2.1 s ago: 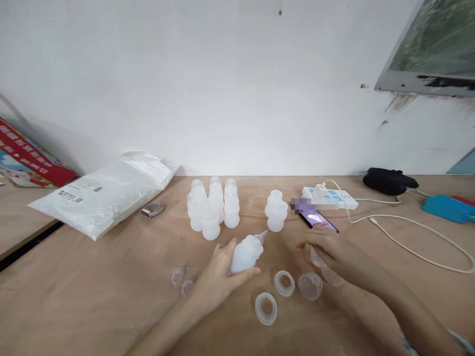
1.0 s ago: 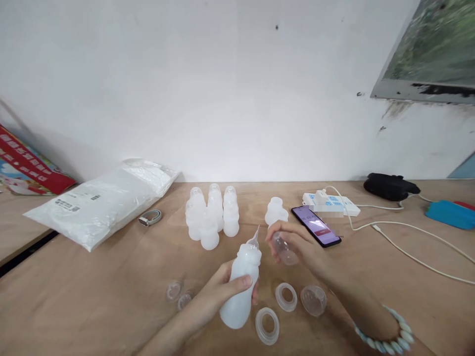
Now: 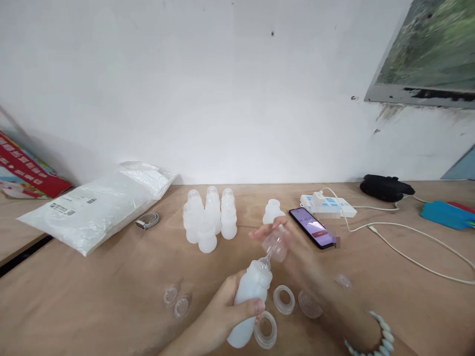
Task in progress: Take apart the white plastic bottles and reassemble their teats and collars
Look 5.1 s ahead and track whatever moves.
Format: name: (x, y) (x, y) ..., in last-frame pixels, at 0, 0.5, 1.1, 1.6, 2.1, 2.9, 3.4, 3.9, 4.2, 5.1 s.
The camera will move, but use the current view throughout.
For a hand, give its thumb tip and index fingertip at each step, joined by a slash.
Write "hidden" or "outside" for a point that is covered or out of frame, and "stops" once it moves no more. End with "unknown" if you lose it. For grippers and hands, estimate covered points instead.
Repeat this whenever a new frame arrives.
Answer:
white plastic baby bottle: (250, 302) (252, 309) (254, 310) (258, 310) (252, 305) (244, 233) (241, 208) stops
clear domed bottle cap: (275, 244) (272, 265) (271, 277) (270, 271) (261, 264) (247, 212) (242, 194) stops
clear domed bottle cap: (310, 303) (310, 303) (310, 303) (310, 303) (310, 303) (310, 303) (310, 303) (310, 303) (305, 294) (296, 264)
clear domed bottle cap: (341, 284) (341, 284) (341, 284) (341, 284) (341, 284) (341, 284) (341, 284) (341, 284) (341, 284) (314, 273)
clear silicone teat: (182, 306) (182, 306) (182, 306) (182, 306) (182, 306) (182, 306) (182, 306) (182, 306) (183, 304) (216, 275)
clear silicone teat: (171, 295) (171, 295) (171, 295) (171, 295) (171, 295) (171, 295) (171, 295) (171, 295) (170, 295) (208, 267)
left hand: (267, 304)/(264, 287) (270, 317)/(269, 287) (272, 336)/(276, 284) (275, 324)/(267, 265) (262, 312)/(262, 269) (271, 330)/(270, 278) (269, 322)/(279, 298) (168, 314)/(170, 259) (180, 309)/(179, 268) (218, 279)/(218, 263)
right hand: (286, 230)/(275, 233) (267, 271)/(263, 264) (258, 299)/(255, 279) (260, 294)/(253, 276) (248, 293)/(240, 273) unknown

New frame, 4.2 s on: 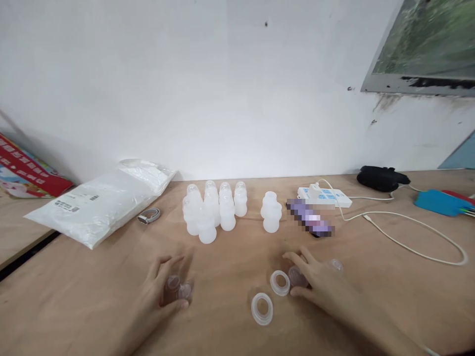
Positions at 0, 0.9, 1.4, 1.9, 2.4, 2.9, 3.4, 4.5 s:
clear domed bottle cap: (298, 278) (291, 251) stops
clear domed bottle cap: (334, 267) (307, 259) (311, 261) stops
translucent screw collar ring: (262, 309) (262, 309) (257, 292) (251, 258) (247, 258) (236, 273) (237, 268) (236, 282)
translucent screw collar ring: (280, 283) (280, 283) (271, 271) (262, 260) (261, 256) stops
clear silicone teat: (186, 291) (216, 263) (215, 269) (215, 271) (223, 267) (233, 272) (240, 268) (246, 284)
clear silicone teat: (173, 283) (208, 257) (205, 268) (204, 269) (203, 266) (201, 263) (200, 259) (200, 259)
left hand: (183, 295)/(181, 259) (218, 267)/(218, 253) (214, 273)/(213, 267) (215, 281)/(216, 256) (219, 271)/(224, 269) (241, 284)/(237, 268) (239, 271)/(235, 254) (253, 305)/(249, 275)
right hand: (298, 286)/(285, 262) (295, 256)/(285, 240) (250, 313)/(239, 284) (246, 271)/(244, 241) (246, 271)/(241, 252) (237, 284)/(229, 261) (237, 280)/(239, 258) (243, 288)/(264, 297)

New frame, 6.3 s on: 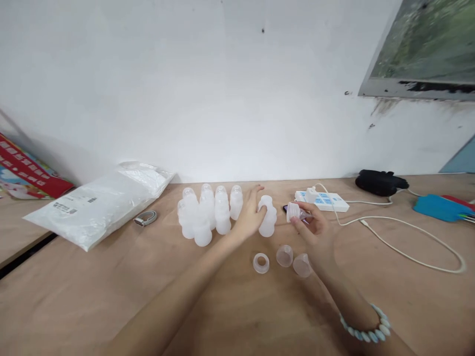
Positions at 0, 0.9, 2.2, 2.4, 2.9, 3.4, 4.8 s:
white plastic baby bottle: (267, 220) (240, 229) (237, 248) (237, 248) (234, 247) (232, 245) (231, 243)
white plastic baby bottle: (265, 203) (265, 203) (265, 203) (265, 267) (261, 233) (259, 213) (259, 213)
translucent screw collar ring: (292, 213) (269, 227) (280, 229) (281, 224) (283, 213) (284, 205) (238, 230)
clear silicone teat: (301, 215) (275, 228) (282, 229) (283, 224) (285, 213) (287, 205) (243, 224)
left hand: (265, 206)/(264, 189) (245, 227)/(247, 216) (242, 253)/(245, 231) (241, 254)/(244, 231) (238, 252)/(236, 227) (239, 249)/(236, 233) (227, 249)/(226, 232)
right hand: (290, 215)/(293, 206) (267, 230)/(270, 221) (285, 236)/(269, 228) (281, 253)/(269, 261) (266, 237)/(261, 233) (272, 209)/(274, 203) (239, 236)/(226, 234)

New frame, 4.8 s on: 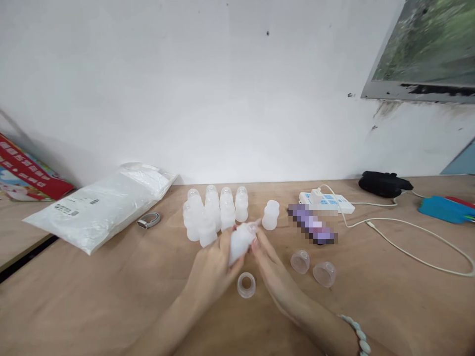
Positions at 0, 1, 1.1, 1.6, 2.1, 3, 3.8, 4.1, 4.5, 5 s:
white plastic baby bottle: (239, 245) (256, 273) (260, 262) (274, 254) (277, 261) (284, 275) (248, 287) (244, 274) (233, 252) (239, 258)
white plastic baby bottle: (207, 230) (207, 230) (207, 230) (234, 253) (215, 230) stops
clear domed bottle cap: (300, 261) (300, 261) (300, 261) (300, 261) (300, 261) (300, 261) (300, 261) (300, 261) (300, 261) (290, 218)
translucent screw collar ring: (249, 231) (272, 240) (277, 231) hidden hidden (279, 243) (257, 251) (255, 249) (240, 232) (249, 243)
clear silicone teat: (255, 225) hidden hidden hidden hidden (279, 237) (261, 242) (259, 243) (245, 222) (255, 237)
left hand: (236, 251)/(233, 234) (255, 276)/(251, 249) (247, 268)/(244, 241) (233, 263)/(245, 248) (221, 235)/(217, 227) (217, 232)/(203, 217) (266, 294)/(258, 284) (260, 283)/(255, 276) (248, 256)/(240, 252) unknown
right hand: (251, 238)/(237, 236) (261, 229)/(264, 237) (266, 222)/(270, 232) (279, 210)/(284, 219) unknown

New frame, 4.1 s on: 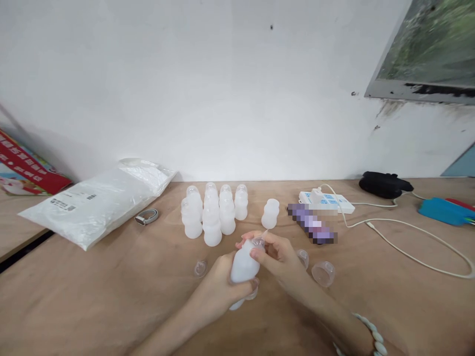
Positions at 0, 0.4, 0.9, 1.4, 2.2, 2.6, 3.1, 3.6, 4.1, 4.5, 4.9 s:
white plastic baby bottle: (243, 273) (231, 250) (237, 256) (242, 263) (246, 264) (258, 233) (242, 215) stops
clear domed bottle cap: (301, 259) (301, 259) (290, 217) (267, 253) (260, 246) (267, 213) (243, 201) stops
translucent screw collar ring: (254, 248) (239, 230) (248, 242) (258, 255) (256, 250) (263, 220) (242, 207) stops
translucent screw collar ring: (251, 290) (251, 290) (251, 290) (251, 290) (251, 290) (251, 290) (251, 290) (251, 290) (245, 266) (245, 260) (249, 253)
clear silicone teat: (258, 242) (244, 220) (254, 236) (266, 253) (263, 243) (268, 213) (244, 201) hidden hidden hidden hidden
clear silicone teat: (200, 267) (200, 267) (200, 267) (200, 267) (200, 267) (200, 267) (200, 267) (200, 269) (220, 267) (237, 261) (234, 257)
left hand: (258, 283)/(254, 275) (246, 255)/(238, 251) unknown
right hand: (248, 249)/(243, 242) (280, 246)/(277, 229) (291, 223)/(286, 206) (264, 265)/(254, 248) (258, 260)/(245, 234) (258, 234)/(263, 205) (242, 215)/(243, 201) (246, 263)/(249, 252) (243, 281)/(241, 259) (244, 270)/(241, 256) (250, 265)/(245, 245)

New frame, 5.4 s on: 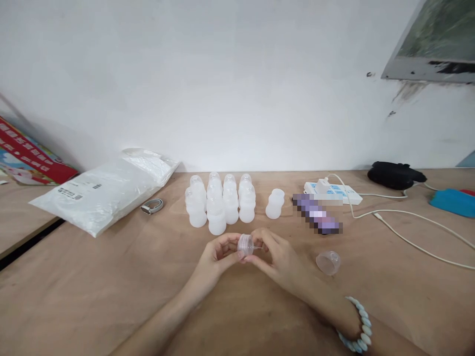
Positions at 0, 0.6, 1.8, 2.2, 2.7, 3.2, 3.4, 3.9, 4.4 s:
white plastic baby bottle: (275, 204) (275, 204) (275, 204) (275, 204) (275, 204) (275, 204) (278, 201) (254, 262) (240, 277)
translucent screw collar ring: (246, 244) (247, 249) (246, 258) (245, 257) (242, 255) (306, 199) (318, 190) (269, 239) (259, 252)
clear silicone teat: (249, 246) (252, 248) (252, 257) (253, 258) (252, 255) (313, 199) (327, 190) (274, 234) (265, 247)
left hand: (248, 252)/(251, 243) (254, 263)/(238, 231) (259, 275)/(254, 248) (256, 278)/(250, 247) (254, 270)/(250, 244) (288, 236)/(269, 198) (290, 210)/(275, 186) (260, 278)/(264, 259) (251, 297)/(255, 282)
right hand: (247, 256)/(252, 250) (251, 243)/(252, 254) (251, 253)/(261, 268) (253, 252)/(262, 269) (255, 251)/(260, 261) (303, 201)/(308, 192) (318, 190)/(320, 182) (272, 249)/(261, 233) (254, 270)/(252, 252)

